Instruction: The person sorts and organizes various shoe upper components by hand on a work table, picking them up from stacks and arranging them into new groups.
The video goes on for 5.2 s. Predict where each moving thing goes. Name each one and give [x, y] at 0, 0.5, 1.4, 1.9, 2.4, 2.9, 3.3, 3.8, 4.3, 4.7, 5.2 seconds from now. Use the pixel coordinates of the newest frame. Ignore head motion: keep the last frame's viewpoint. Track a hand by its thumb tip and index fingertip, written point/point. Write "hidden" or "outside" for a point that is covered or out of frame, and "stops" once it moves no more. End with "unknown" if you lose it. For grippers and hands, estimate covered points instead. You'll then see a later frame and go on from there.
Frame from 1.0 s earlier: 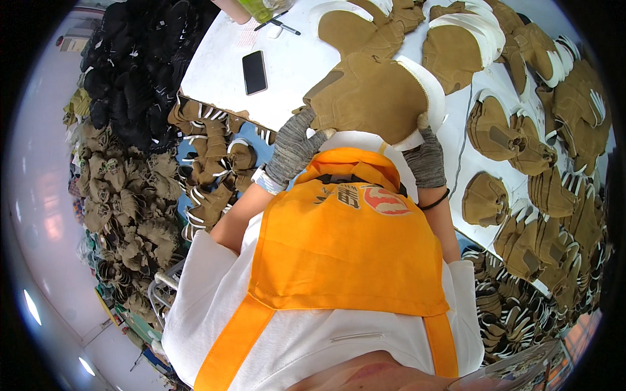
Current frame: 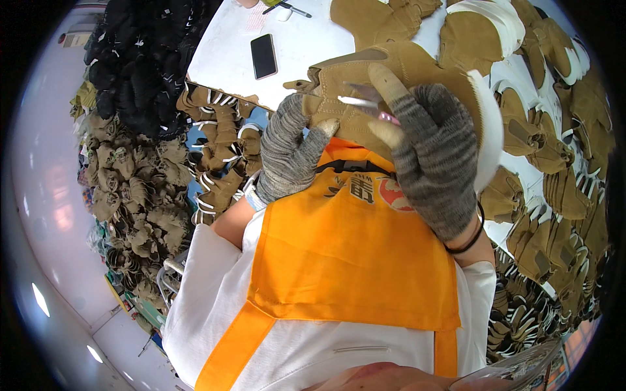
brown shoe upper with white toe edge: [401, 93] [411, 92] [359, 70] [339, 62] [387, 80] [372, 101] [369, 95] [353, 88] [349, 115] [345, 122] [311, 96]
pink thread snips: [370, 106] [358, 105] [473, 114] [474, 124] [447, 91] [430, 103] [427, 110] [444, 133] [447, 147] stops
left hand: [328, 130]/[318, 100] [334, 134]/[321, 99] [317, 106]/[336, 97] [326, 100]/[348, 97] [322, 92]/[328, 75] [326, 89]/[327, 88] [341, 98]/[337, 83] [340, 124]/[354, 117] [322, 163]/[320, 157] [324, 169]/[327, 162] [302, 131]/[306, 111]
right hand: [391, 126]/[380, 82] [371, 126]/[363, 86] [459, 115]/[448, 99] [444, 122]/[444, 103] [425, 89]/[422, 101] [414, 103]/[405, 117] [410, 109]/[402, 119] [438, 133]/[443, 130] [443, 148]/[449, 142] stops

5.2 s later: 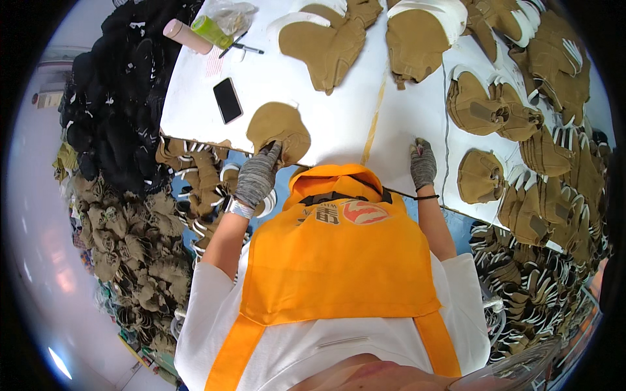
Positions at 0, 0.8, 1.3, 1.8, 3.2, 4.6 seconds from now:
brown shoe upper with white toe edge: [278, 131] [314, 115] stops
small stack of brown shoe uppers: [480, 176] [480, 176] [480, 176] [480, 176] [411, 125] [451, 149]
left hand: [276, 166]/[276, 147] [313, 146]/[307, 130] [319, 148]/[310, 129] [300, 149]/[304, 129] [296, 175]/[293, 161] [429, 129]/[438, 137]
right hand: [411, 146]/[416, 139] [407, 149]/[413, 140] [408, 153]/[415, 141] [430, 157]/[444, 149] [433, 172]/[438, 153] [476, 193]/[492, 181]

